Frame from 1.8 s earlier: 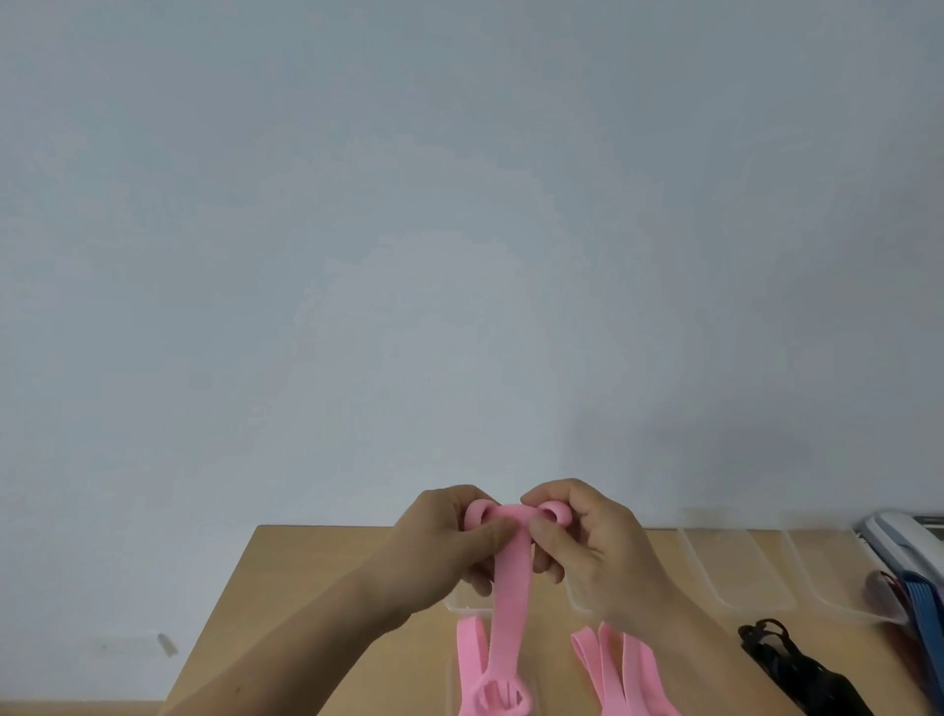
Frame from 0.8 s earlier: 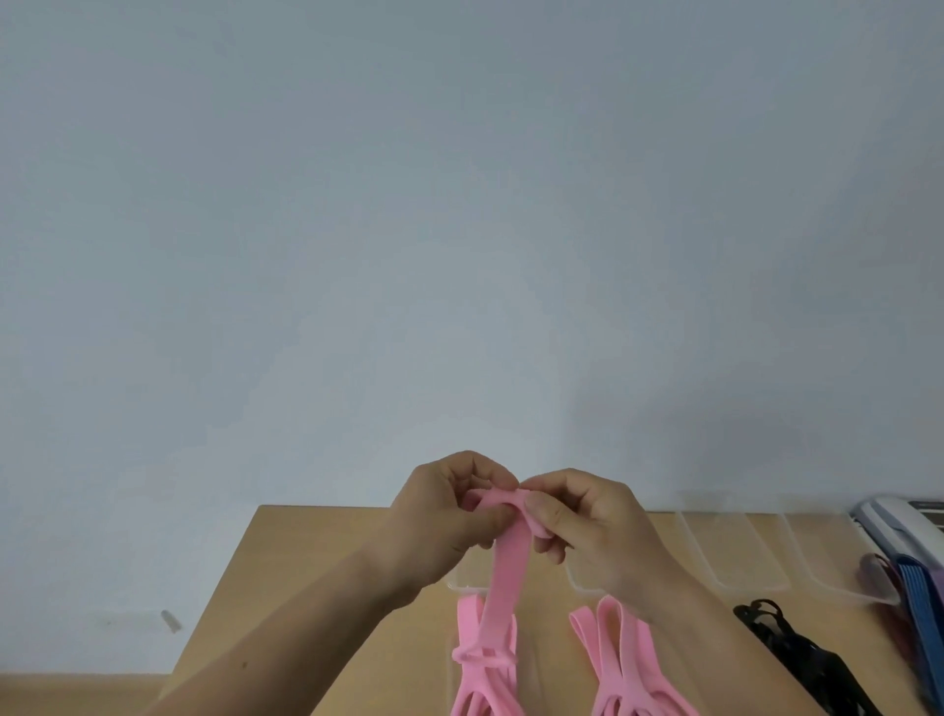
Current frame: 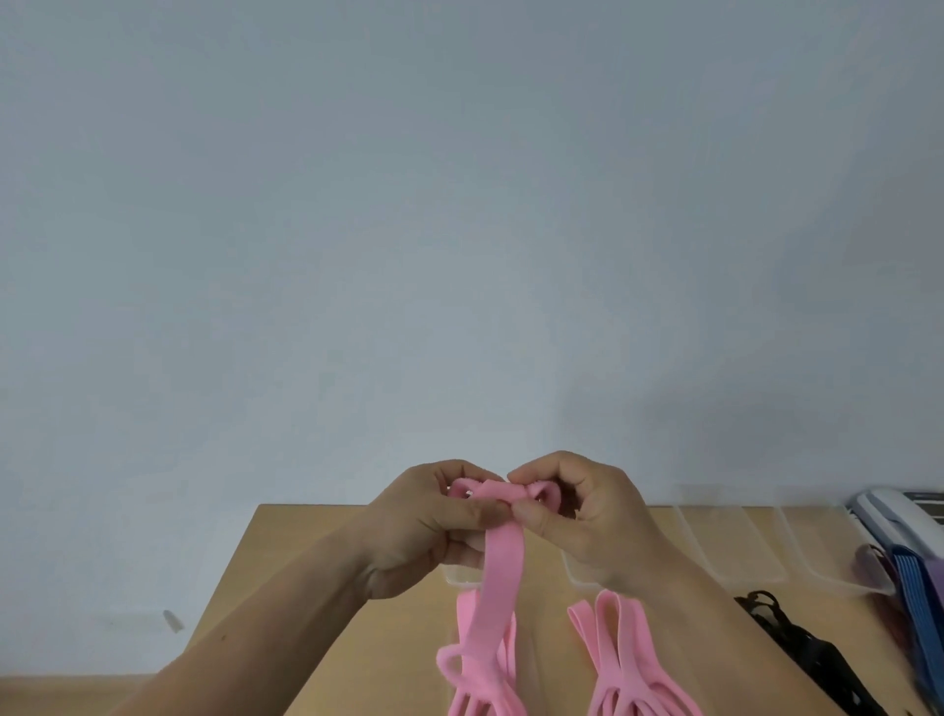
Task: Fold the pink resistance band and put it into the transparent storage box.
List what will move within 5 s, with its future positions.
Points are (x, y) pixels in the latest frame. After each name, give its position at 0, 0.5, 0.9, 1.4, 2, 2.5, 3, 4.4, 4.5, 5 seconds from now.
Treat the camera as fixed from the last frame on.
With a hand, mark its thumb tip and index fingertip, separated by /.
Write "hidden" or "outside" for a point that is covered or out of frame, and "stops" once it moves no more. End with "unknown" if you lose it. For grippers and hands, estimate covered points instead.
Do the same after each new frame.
pink resistance band: (503, 549) (496, 538) (500, 546) (504, 544) (505, 554) (505, 572) (507, 538) (497, 529) (500, 536) (506, 544)
left hand: (509, 516)/(508, 502) (499, 508)/(496, 493) (509, 512)/(508, 497) (513, 511)/(522, 513) (505, 520)/(511, 507) (506, 519)/(500, 508) (515, 521)/(494, 475) (501, 508)/(484, 482) (505, 507)/(489, 501) (503, 520)/(490, 497)
right hand: (514, 508)/(512, 486) (508, 502)/(506, 478) (514, 506)/(524, 488) (510, 523)/(520, 506) (508, 509)/(513, 508) (505, 536)/(509, 504) (514, 506)/(512, 500) (490, 479)/(496, 485) (490, 481)/(500, 482) (495, 496)/(507, 479)

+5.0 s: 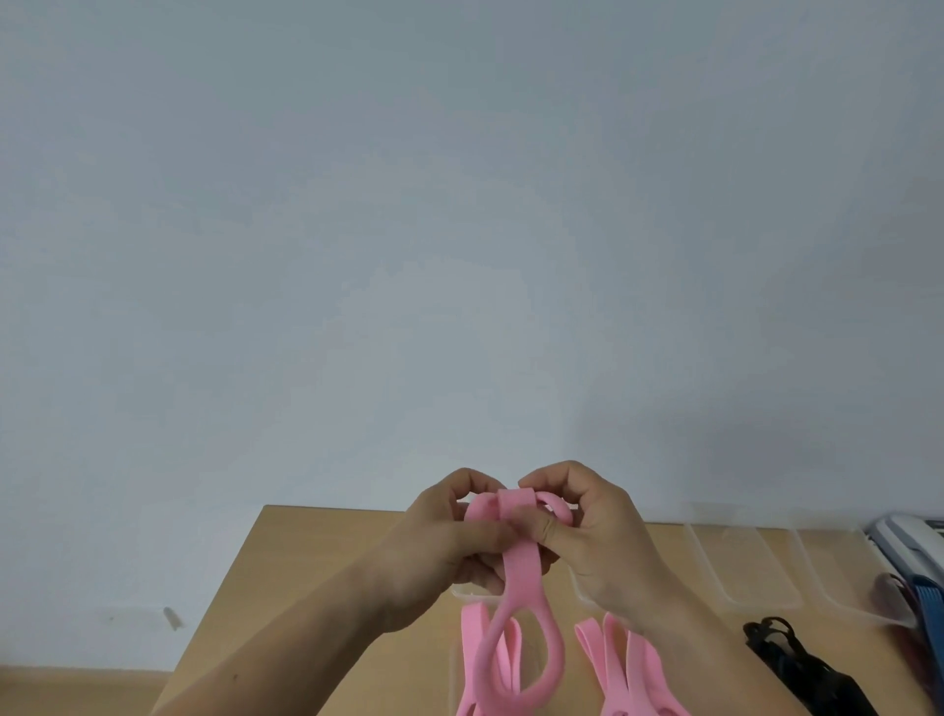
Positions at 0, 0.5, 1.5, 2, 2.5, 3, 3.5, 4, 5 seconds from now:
pink resistance band: (521, 561) (511, 558) (507, 537) (504, 531) (518, 520) (507, 522) (520, 521) (521, 518) (535, 523)
left hand: (519, 537)/(504, 511) (512, 520)/(502, 502) (517, 524)/(507, 530) (518, 548)/(508, 508) (519, 530)/(513, 525) (505, 537)/(502, 510) (508, 521)/(512, 495) (506, 517)/(497, 509) (517, 536)/(514, 515)
right hand: (511, 510)/(524, 493) (513, 502)/(513, 492) (506, 556)/(505, 512) (506, 518)/(504, 510) (501, 537)/(520, 498) (517, 525)/(520, 496) (520, 521)/(515, 488) (527, 507)/(517, 488) (550, 502)/(531, 497)

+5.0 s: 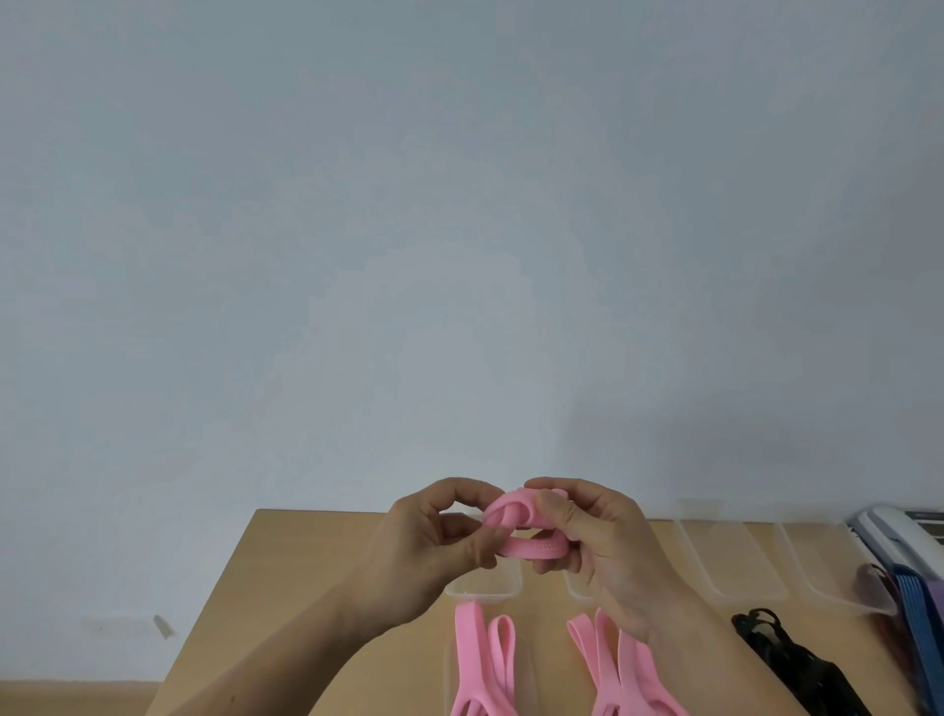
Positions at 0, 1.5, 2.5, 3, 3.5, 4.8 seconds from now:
pink resistance band: (525, 518) (505, 513) (480, 508) (445, 530) (446, 588) (469, 526)
left hand: (508, 531)/(505, 511) (513, 499)/(521, 482) (471, 509)/(482, 486) (430, 518)/(445, 502) (433, 577)/(445, 563) (446, 547)/(444, 550)
right hand: (539, 497)/(521, 493) (515, 487)/(513, 471) (499, 499)/(495, 477) (448, 541)/(451, 493) (447, 602)/(451, 574) (498, 566)/(489, 540)

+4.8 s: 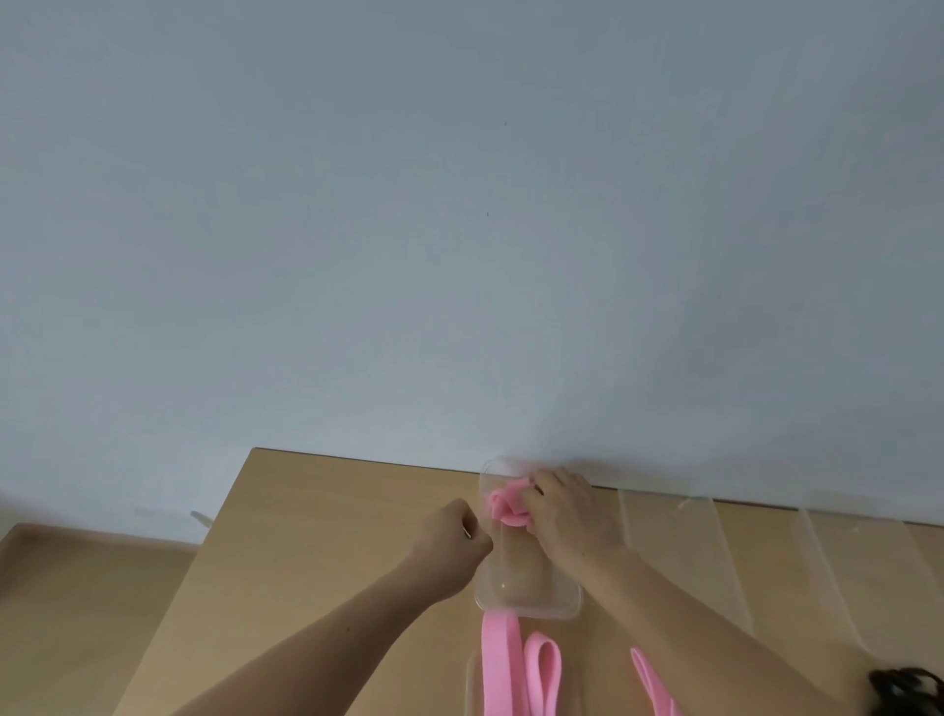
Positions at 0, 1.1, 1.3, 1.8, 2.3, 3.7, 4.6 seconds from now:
pink resistance band: (509, 502) (519, 527) stops
pink resistance band: (501, 672) (501, 672) (501, 672) outside (512, 708) outside outside
left hand: (476, 536)/(474, 539) (458, 593)/(463, 560) (457, 681)/(472, 661) outside/(471, 701) (498, 684)/(522, 689) outside outside
right hand: (544, 555)/(535, 524) (517, 619)/(505, 602) outside outside (600, 677)/outside outside outside

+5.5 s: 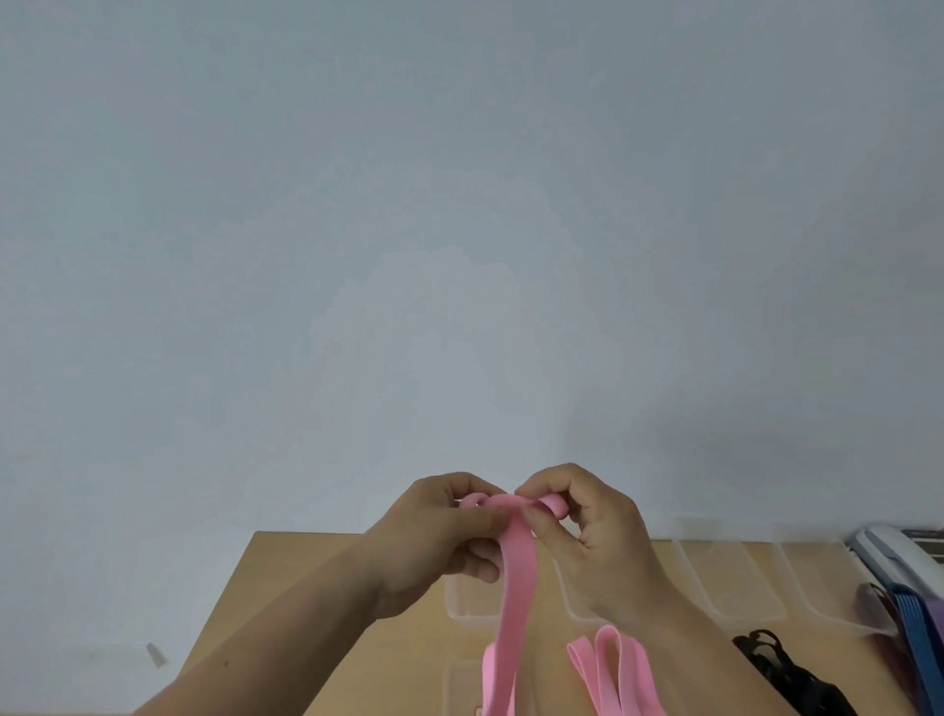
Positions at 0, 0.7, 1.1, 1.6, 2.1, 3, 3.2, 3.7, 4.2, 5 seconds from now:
pink resistance band: (518, 570) (502, 549) (503, 575) (503, 576) (515, 564) (510, 570) (510, 585) (496, 553) (501, 563) (501, 569)
left hand: (512, 513)/(510, 521) (500, 520)/(497, 508) (506, 541)/(498, 522) (507, 536)/(501, 524) (510, 554)/(507, 532) (506, 542)/(519, 526) (505, 545)/(491, 517) (494, 526)/(493, 519) (505, 555)/(486, 515) (499, 547)/(490, 523)
right hand: (522, 509)/(521, 500) (507, 511)/(502, 505) (513, 529)/(510, 496) (518, 529)/(512, 490) (511, 536)/(517, 514) (513, 520)/(510, 536) (495, 518)/(506, 515) (494, 556)/(498, 509) (498, 530)/(505, 531) (501, 549)/(504, 521)

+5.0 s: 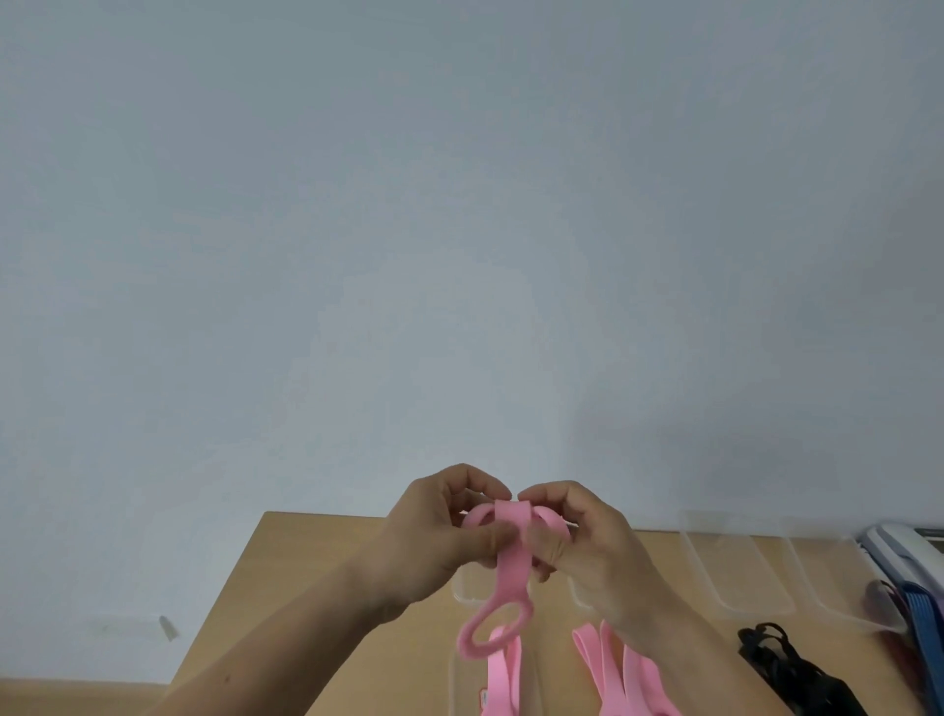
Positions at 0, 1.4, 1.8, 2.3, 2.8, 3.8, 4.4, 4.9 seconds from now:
pink resistance band: (513, 555) (520, 546) (510, 542) (513, 537) (511, 545) (523, 510) (522, 510) (526, 528)
left hand: (512, 533)/(503, 509) (521, 542)/(516, 506) (502, 566)/(504, 535) (508, 551)/(512, 524) (513, 548)/(516, 515) (507, 515)/(498, 508) (496, 499)/(493, 502) (542, 515)/(555, 495)
right hand: (515, 535)/(517, 508) (529, 502)/(522, 516) (509, 538)/(516, 504) (514, 556)/(514, 506) (508, 519)/(511, 512) (540, 493)/(535, 479) (535, 494)/(533, 484) (534, 503)/(533, 492)

